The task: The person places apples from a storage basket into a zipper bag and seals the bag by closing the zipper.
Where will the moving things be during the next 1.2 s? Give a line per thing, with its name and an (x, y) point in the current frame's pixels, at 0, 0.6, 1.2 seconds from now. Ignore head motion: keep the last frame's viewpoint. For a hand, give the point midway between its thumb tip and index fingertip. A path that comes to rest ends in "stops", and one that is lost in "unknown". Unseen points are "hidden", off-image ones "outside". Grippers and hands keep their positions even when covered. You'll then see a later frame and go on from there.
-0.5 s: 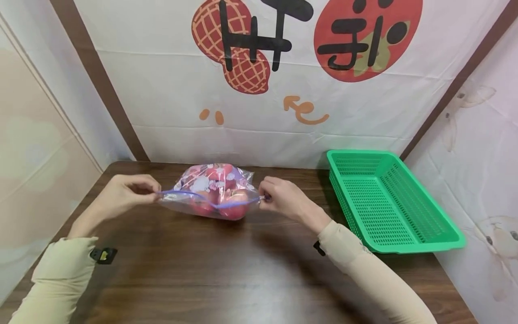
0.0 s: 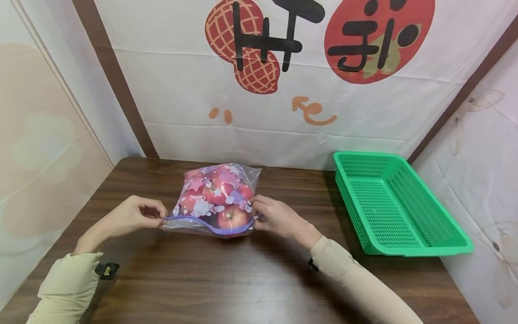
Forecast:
clear zipper bag of red apples: (215, 199) (195, 197) (171, 188)
left hand: (155, 221) (132, 220) (103, 208)
right hand: (245, 219) (223, 218) (199, 210)

